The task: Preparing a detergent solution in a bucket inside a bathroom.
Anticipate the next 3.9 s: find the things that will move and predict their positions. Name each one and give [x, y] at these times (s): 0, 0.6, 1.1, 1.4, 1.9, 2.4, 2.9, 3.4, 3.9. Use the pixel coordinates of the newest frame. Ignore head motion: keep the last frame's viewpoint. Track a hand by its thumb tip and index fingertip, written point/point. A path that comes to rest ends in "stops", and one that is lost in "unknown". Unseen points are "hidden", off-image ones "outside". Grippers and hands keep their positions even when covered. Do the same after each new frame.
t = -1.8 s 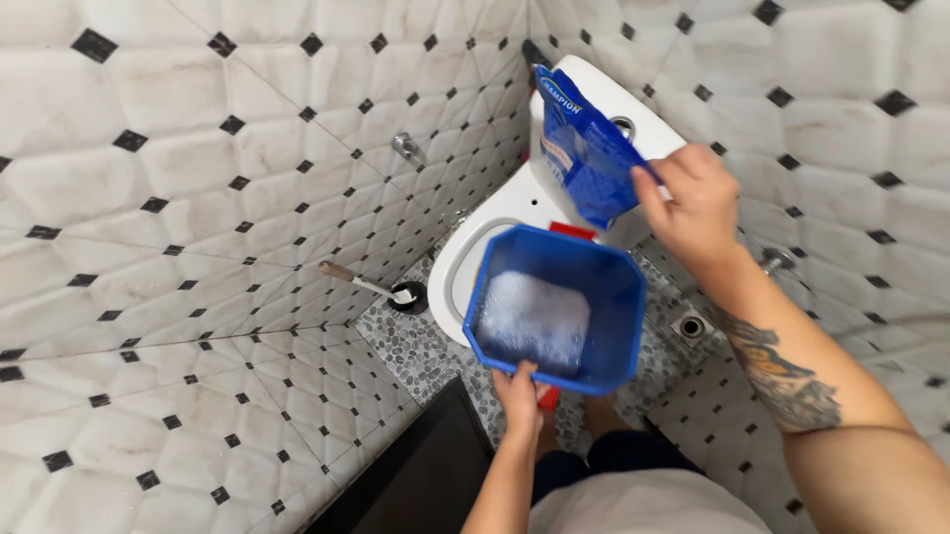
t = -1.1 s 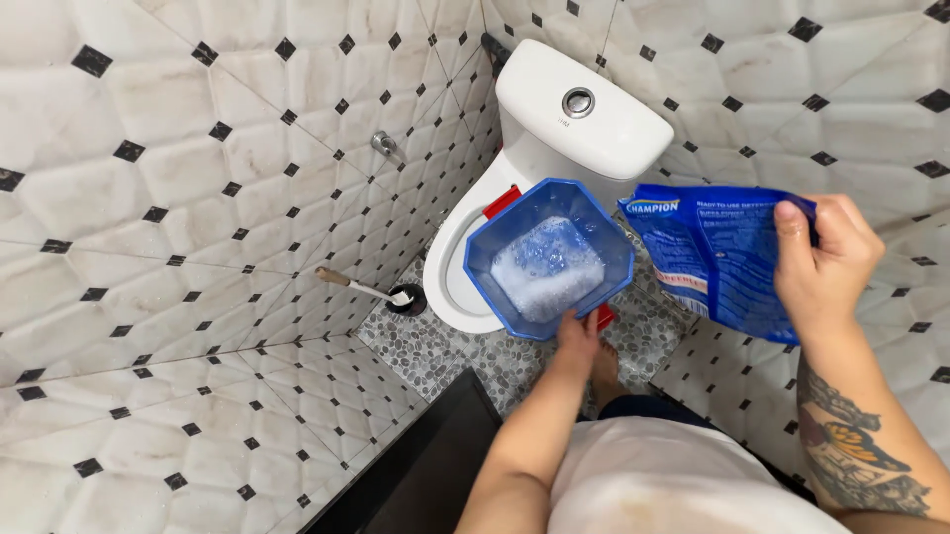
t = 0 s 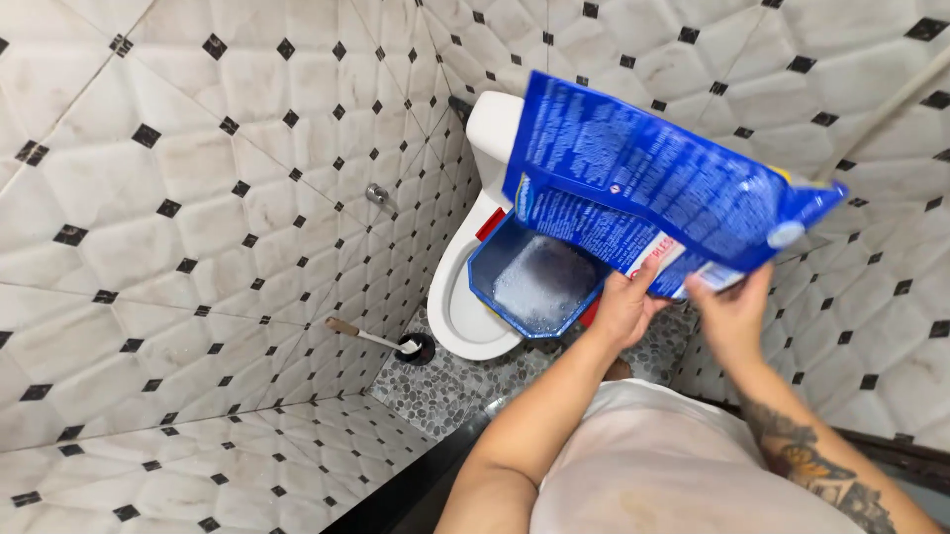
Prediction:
blue detergent bag: [653, 190] [634, 228] [640, 224] [634, 220] [639, 219] [656, 212] [650, 211] [662, 206] [638, 193]
left hand: [649, 257]/[662, 243] [606, 246]/[631, 237] [610, 244]/[638, 234] [599, 244]/[624, 228] [579, 237]/[613, 212] [579, 235]/[599, 219] [588, 239]/[611, 219] [599, 237]/[619, 215] [695, 292]/[640, 235]
right hand: [688, 286]/[742, 236] [696, 277]/[731, 244] [706, 281]/[746, 257] [701, 278]/[738, 253] [702, 287]/[739, 258] [710, 287]/[747, 259] [708, 288]/[744, 258] [714, 283]/[759, 259] [662, 285]/[639, 278]

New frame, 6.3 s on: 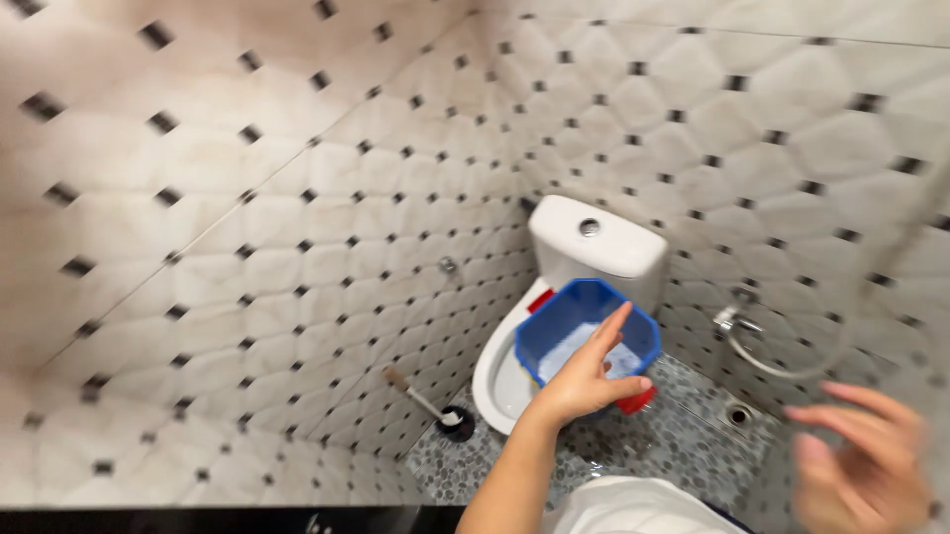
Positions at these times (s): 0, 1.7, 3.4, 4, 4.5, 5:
white handheld shower head: hidden hidden outside [525, 216] [438, 258] [454, 273]
red cleaning cloth: hidden [209, 119] [584, 354] stops
left hand: [643, 383]/[624, 305] [410, 383]/[388, 376] [593, 201]/[599, 199] [547, 229]/[550, 224] [480, 270]/[481, 259] [500, 291]/[500, 286]
right hand: [810, 445]/[841, 423] [188, 94]/[188, 116] [640, 71]/[658, 41] [747, 342]/[738, 358] unknown

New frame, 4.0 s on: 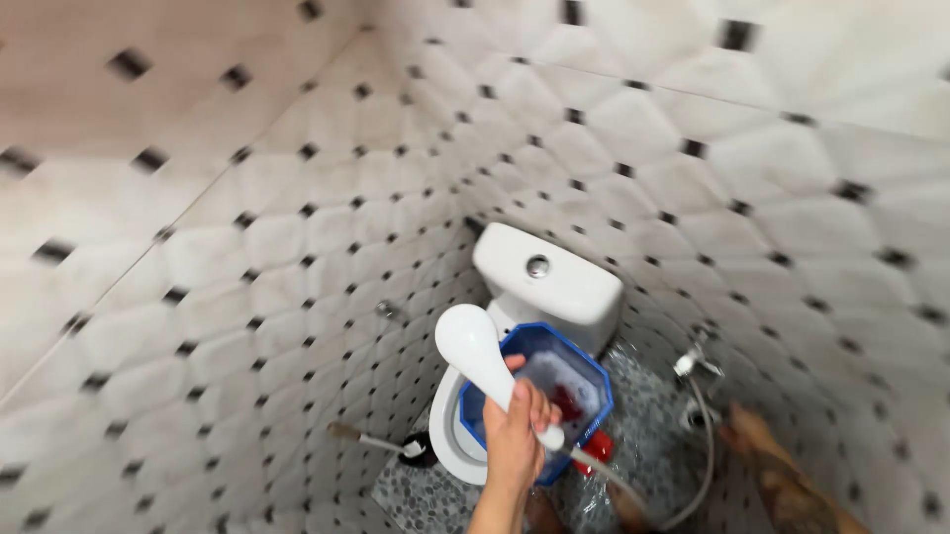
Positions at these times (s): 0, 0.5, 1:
white handheld shower head: [481, 356] [361, 497] [391, 484]
left hand: [512, 380]/[515, 359] [425, 523]/[425, 478] [458, 523]/[457, 493]

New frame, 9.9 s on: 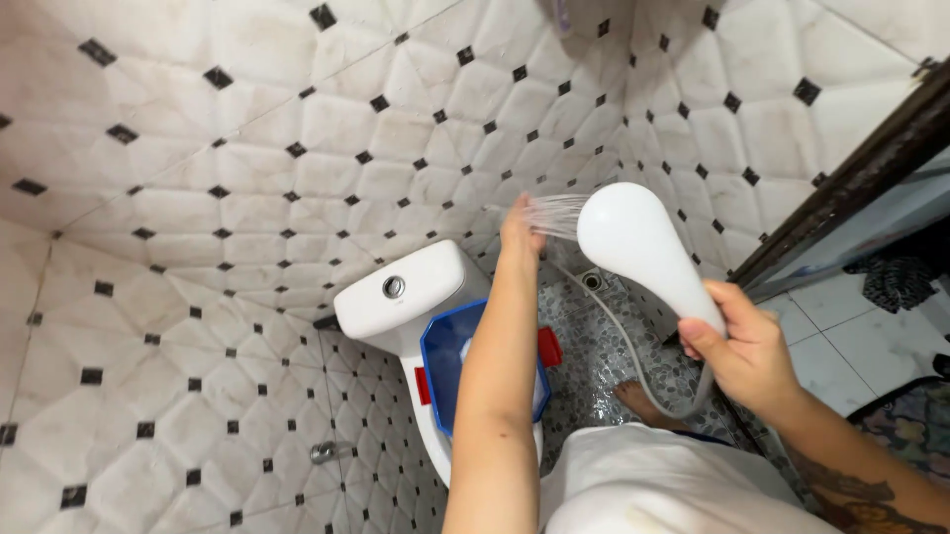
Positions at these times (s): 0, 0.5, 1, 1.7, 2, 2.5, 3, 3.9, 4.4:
white handheld shower head: [647, 255] [741, 200] [596, 286] [385, 357] [336, 483] outside outside [508, 309] [490, 278]
left hand: [526, 187]/[533, 191] [550, 210]/[548, 203] [553, 235]/[554, 234] [318, 387]/[321, 380] outside outside outside [505, 337]/[533, 344] [518, 296]/[523, 292]
right hand: [685, 324]/[684, 293] [741, 264]/[766, 251] [634, 328]/[634, 312] [462, 369]/[454, 367] [397, 468]/[401, 465] outside [319, 516]/[304, 508] [570, 230]/[569, 242] [555, 236]/[572, 224]

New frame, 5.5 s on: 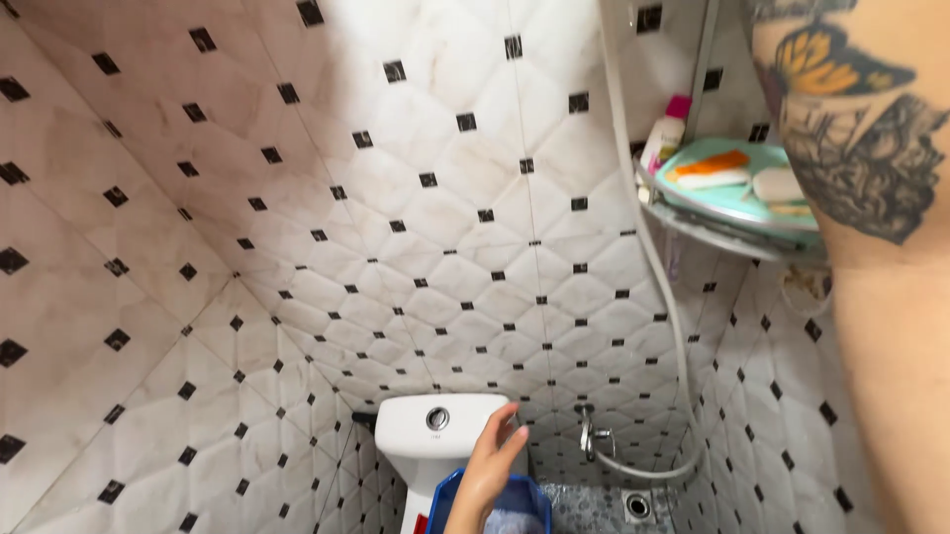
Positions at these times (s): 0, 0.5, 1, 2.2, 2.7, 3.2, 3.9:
blue plastic bucket with red handles: [502, 512] [502, 512] [502, 512] outside outside [543, 525] [521, 519]
red cleaning cloth: [547, 530] [547, 530] [547, 530] outside outside [549, 526] outside

